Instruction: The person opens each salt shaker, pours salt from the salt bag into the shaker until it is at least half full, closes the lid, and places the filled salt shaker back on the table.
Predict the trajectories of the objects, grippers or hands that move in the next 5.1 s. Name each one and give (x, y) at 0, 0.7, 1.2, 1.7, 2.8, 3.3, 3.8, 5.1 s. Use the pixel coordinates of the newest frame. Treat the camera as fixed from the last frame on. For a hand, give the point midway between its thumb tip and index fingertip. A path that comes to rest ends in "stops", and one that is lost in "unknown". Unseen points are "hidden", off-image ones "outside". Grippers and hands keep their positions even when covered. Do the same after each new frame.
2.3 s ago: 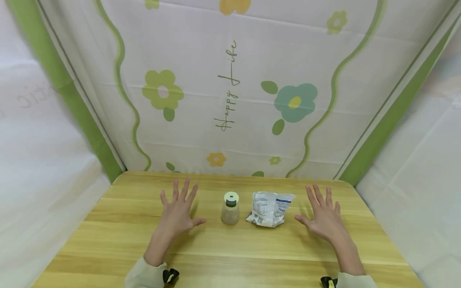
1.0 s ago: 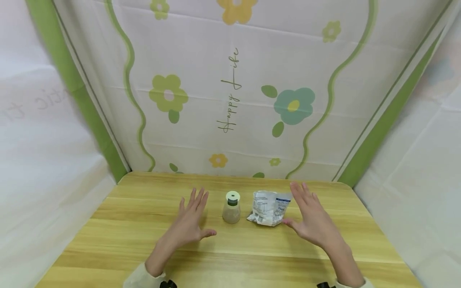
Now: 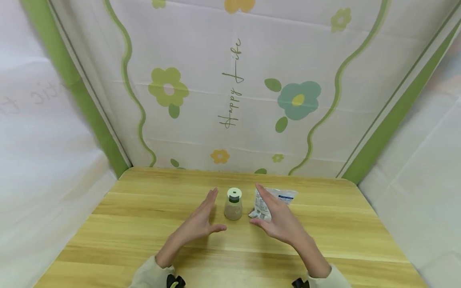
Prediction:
left hand: (220, 210) (230, 205) (236, 205) stops
right hand: (254, 204) (236, 199) (232, 194) (231, 196) stops

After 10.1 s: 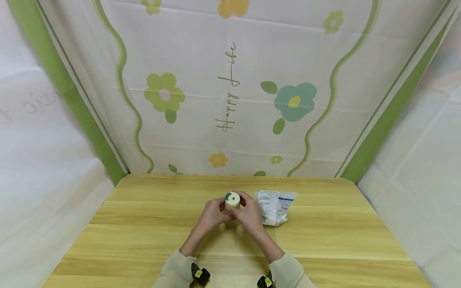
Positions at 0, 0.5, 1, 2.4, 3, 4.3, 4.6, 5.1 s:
pale green shaker lid: (233, 201) (233, 201) (233, 201) (233, 200) (233, 200) (241, 203) (243, 208) (245, 213)
right hand: (228, 201) (229, 200) (227, 202) (229, 201) (228, 200) (235, 204) (238, 209) (240, 215)

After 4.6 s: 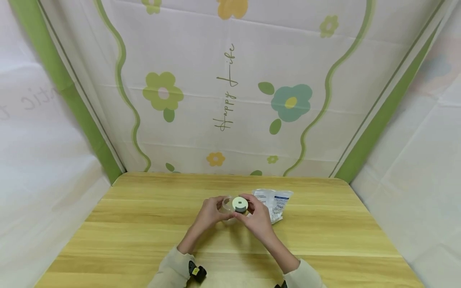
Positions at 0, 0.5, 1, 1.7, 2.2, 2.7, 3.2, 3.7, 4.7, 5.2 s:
pale green shaker lid: (240, 206) (242, 211) (242, 217) (243, 226) (244, 229) (243, 234) stops
right hand: (235, 207) (237, 213) (238, 220) (239, 229) (239, 231) (238, 239) (239, 243) (245, 234) (272, 231) (282, 226)

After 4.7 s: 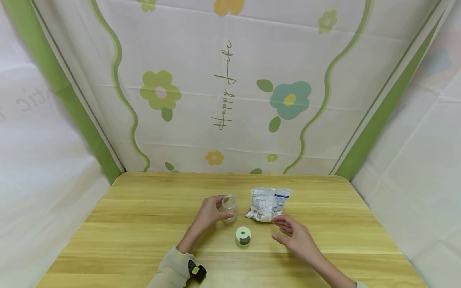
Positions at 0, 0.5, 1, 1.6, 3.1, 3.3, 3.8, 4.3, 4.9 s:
white and blue salt bag: (268, 205) (268, 205) (268, 205) (268, 204) (273, 201) (274, 195) (271, 198) (268, 198) (264, 198)
right hand: (272, 229) (282, 224) (289, 216) (275, 208) (271, 205) (272, 201) (269, 202) stops

